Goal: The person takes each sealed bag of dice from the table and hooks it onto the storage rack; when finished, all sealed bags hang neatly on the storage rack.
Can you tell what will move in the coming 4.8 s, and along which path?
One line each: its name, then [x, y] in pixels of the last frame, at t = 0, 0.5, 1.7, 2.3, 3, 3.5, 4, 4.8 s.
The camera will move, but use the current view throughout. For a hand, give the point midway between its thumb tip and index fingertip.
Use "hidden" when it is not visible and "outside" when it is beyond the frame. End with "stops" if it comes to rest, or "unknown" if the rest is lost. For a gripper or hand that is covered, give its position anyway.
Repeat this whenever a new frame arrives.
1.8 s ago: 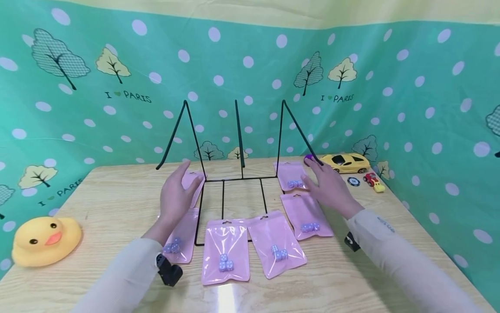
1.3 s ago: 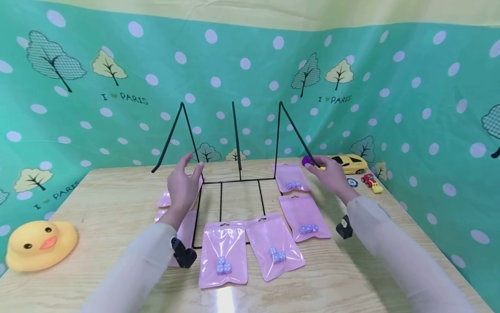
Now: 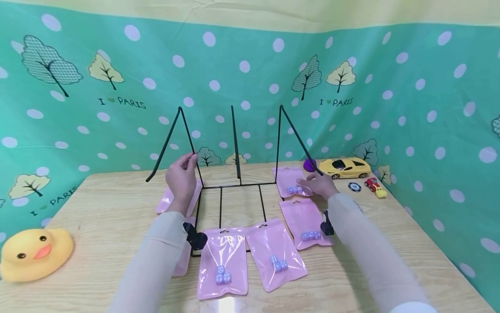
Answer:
pink sealed bag of dice: [293, 183] [293, 183] [294, 181] [294, 178] [299, 172] [301, 178] [306, 189] [312, 217]
right hand: [302, 182] [301, 182] [300, 181] [304, 176] [308, 171] [311, 174] [319, 187] [331, 213]

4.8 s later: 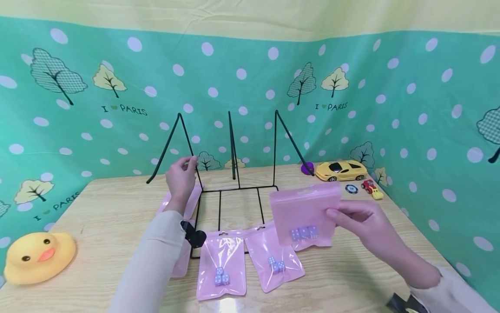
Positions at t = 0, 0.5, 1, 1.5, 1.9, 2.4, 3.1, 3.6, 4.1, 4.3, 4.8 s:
pink sealed bag of dice: [305, 216] [310, 206] [303, 198] [298, 189] [294, 180] [288, 166] [282, 151] [279, 145] stops
right hand: [324, 212] [328, 201] [321, 194] [311, 184] [308, 175] [304, 160] [296, 146] [292, 141] [290, 138] stops

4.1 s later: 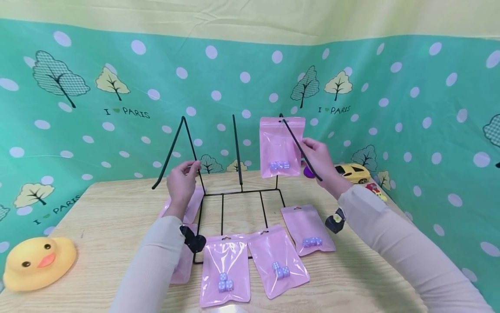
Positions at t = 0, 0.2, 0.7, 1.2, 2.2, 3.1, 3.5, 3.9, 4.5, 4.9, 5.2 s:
pink sealed bag of dice: [308, 230] [308, 230] [308, 230] [308, 230] [308, 230] [309, 229] [308, 228] [309, 227] [315, 223] [315, 217] [316, 207]
right hand: [294, 141] [294, 140] [293, 140] [293, 150] [308, 200] [307, 214] [308, 215] [311, 210] [321, 200] [324, 197] [327, 193]

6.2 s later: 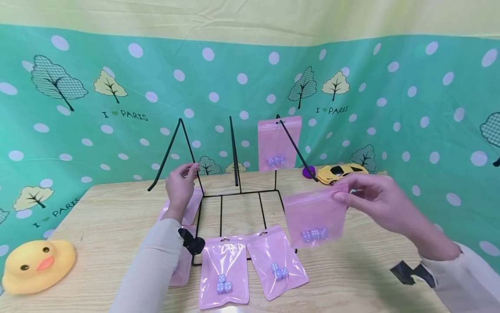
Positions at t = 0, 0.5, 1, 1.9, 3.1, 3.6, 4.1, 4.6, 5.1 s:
pink sealed bag of dice: [315, 217] [316, 211] [312, 203] [297, 176] [282, 152] [281, 148] stops
right hand: [334, 196] [336, 188] [331, 181] [311, 156] [294, 134] [293, 131] [292, 131] [301, 141] [287, 197]

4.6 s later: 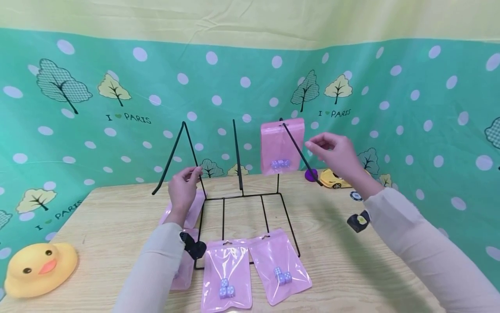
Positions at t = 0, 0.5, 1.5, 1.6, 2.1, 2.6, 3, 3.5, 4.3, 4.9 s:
pink sealed bag of dice: [280, 266] [280, 266] [280, 267] [280, 268] [281, 267] [281, 263] [279, 254] [271, 246] [241, 229] [240, 208]
right hand: [305, 144] [290, 200] [273, 237] [273, 239] [280, 244] [283, 237] [287, 232] [284, 222] [259, 202] [255, 185]

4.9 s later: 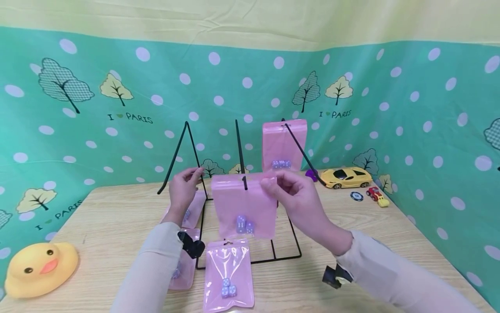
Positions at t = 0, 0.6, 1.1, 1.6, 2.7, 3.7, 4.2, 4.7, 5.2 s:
pink sealed bag of dice: [245, 207] [242, 188] [240, 169] [237, 157] [236, 148] stops
right hand: [259, 185] [256, 165] [253, 150] [249, 141] [247, 134] [264, 161] [268, 195] [252, 233] [240, 248]

